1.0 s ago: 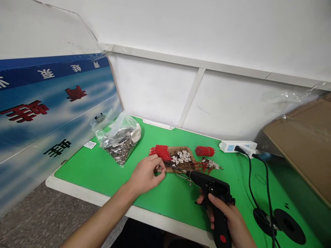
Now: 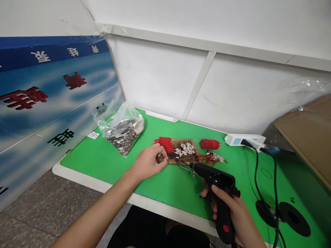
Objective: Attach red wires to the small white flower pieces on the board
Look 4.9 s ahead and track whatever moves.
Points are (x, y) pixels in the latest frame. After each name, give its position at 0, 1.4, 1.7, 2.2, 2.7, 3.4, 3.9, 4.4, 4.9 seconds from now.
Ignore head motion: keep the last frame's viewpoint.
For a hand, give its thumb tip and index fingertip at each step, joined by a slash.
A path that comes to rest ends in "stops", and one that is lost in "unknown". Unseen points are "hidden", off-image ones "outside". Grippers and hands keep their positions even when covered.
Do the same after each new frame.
black soldering gun: (221, 184) (222, 184) (221, 183) (221, 184) (235, 187) (247, 189) (249, 188) (257, 191) (252, 188)
short red wire: (169, 159) (170, 160) (170, 159) (170, 159) (170, 158) (171, 158) (171, 158) (213, 160) hidden
small white flower piece: (177, 158) (177, 158) (177, 158) (177, 158) (177, 158) (177, 158) (177, 158) (216, 158) hidden
left hand: (165, 160)/(164, 161) (166, 160)/(167, 160) (166, 160)/(167, 160) (166, 160)/(167, 160) (166, 160)/(166, 160) (167, 159)/(167, 159) (169, 159)/(167, 161) (208, 160)/(204, 157) (191, 148)/(192, 148)
right hand: (212, 183)/(203, 191) (212, 183)/(202, 193) (211, 184)/(202, 194) (212, 185)/(202, 188) (232, 189)/(218, 183) (251, 191)/(233, 180) (253, 191)/(234, 180) (260, 195)/(243, 184) (258, 191)/(240, 181)

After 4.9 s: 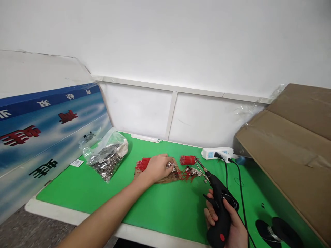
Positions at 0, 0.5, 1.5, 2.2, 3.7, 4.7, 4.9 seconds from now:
black soldering gun: (220, 196) (220, 194) (220, 195) (218, 193) (209, 193) (191, 192) (191, 193)
short red wire: hidden hidden hidden (145, 167) (147, 174) (147, 179) (147, 179)
left hand: (171, 165)/(172, 165) (175, 163)/(172, 164) (155, 180)/(157, 179) (144, 166)/(145, 167) (144, 176)/(146, 176) (143, 180)/(144, 181) (144, 179)/(144, 181)
right hand: (224, 199)/(212, 192) (223, 198)/(212, 191) (221, 198)/(209, 191) (220, 197)/(209, 192) (207, 198)/(200, 193) (186, 198)/(180, 205) (186, 198)/(180, 203)

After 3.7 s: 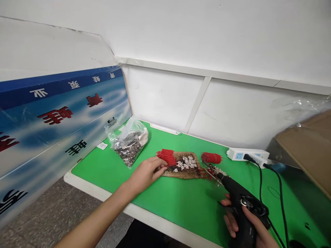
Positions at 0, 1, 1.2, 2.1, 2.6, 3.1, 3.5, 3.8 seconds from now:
black soldering gun: (242, 200) (217, 194) (217, 194) stops
right hand: (240, 206)/(227, 196) (212, 200)/(202, 204) (212, 200)/(202, 202) (211, 201)/(203, 208) (210, 202)/(208, 218) (210, 203)/(204, 212) (209, 203)/(205, 215) (208, 202)/(202, 207)

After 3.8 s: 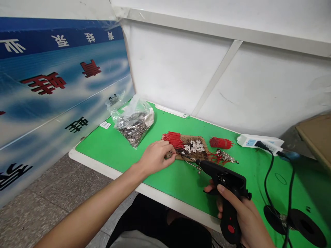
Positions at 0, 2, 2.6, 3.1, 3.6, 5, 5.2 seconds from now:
black soldering gun: (228, 180) hidden (263, 188) (265, 188) (263, 186) stops
short red wire: (177, 154) (177, 154) (207, 157) hidden hidden hidden hidden
small white flower piece: (183, 153) (183, 153) (211, 157) hidden hidden hidden hidden
small white flower piece: hidden hidden hidden hidden (195, 140) (188, 147) (188, 148)
left hand: (174, 155)/(173, 155) (174, 155)/(174, 156) (202, 156)/(202, 158) (195, 143)/(197, 143) (199, 142)/(198, 142) (185, 149)/(188, 148) (185, 150)/(190, 148)

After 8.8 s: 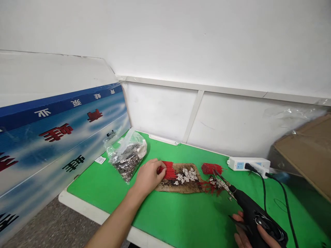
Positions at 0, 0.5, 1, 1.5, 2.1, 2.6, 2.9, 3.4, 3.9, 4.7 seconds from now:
black soldering gun: hidden hidden (232, 212) (221, 213) (220, 213) (220, 214) (221, 213) (220, 212) (222, 214) (223, 215)
short red wire: hidden (165, 168) (167, 179) (169, 184) stops
left hand: (164, 169)/(164, 171) (164, 166)/(164, 169) (163, 178)/(166, 178) (164, 186)/(164, 186) (164, 187)/(164, 186) stops

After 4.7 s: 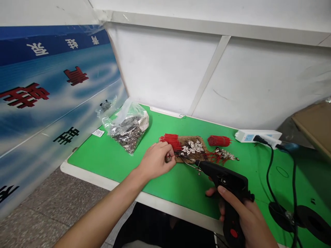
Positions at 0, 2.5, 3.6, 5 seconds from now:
black soldering gun: (229, 181) (259, 182) (266, 185) (260, 183)
left hand: (172, 158)/(171, 158) (173, 157)/(172, 159) (188, 141)/(187, 141) (180, 136)/(179, 138)
right hand: (219, 186)/(210, 193) (262, 188)/(244, 182) (269, 189)/(248, 177) (266, 189)/(244, 175)

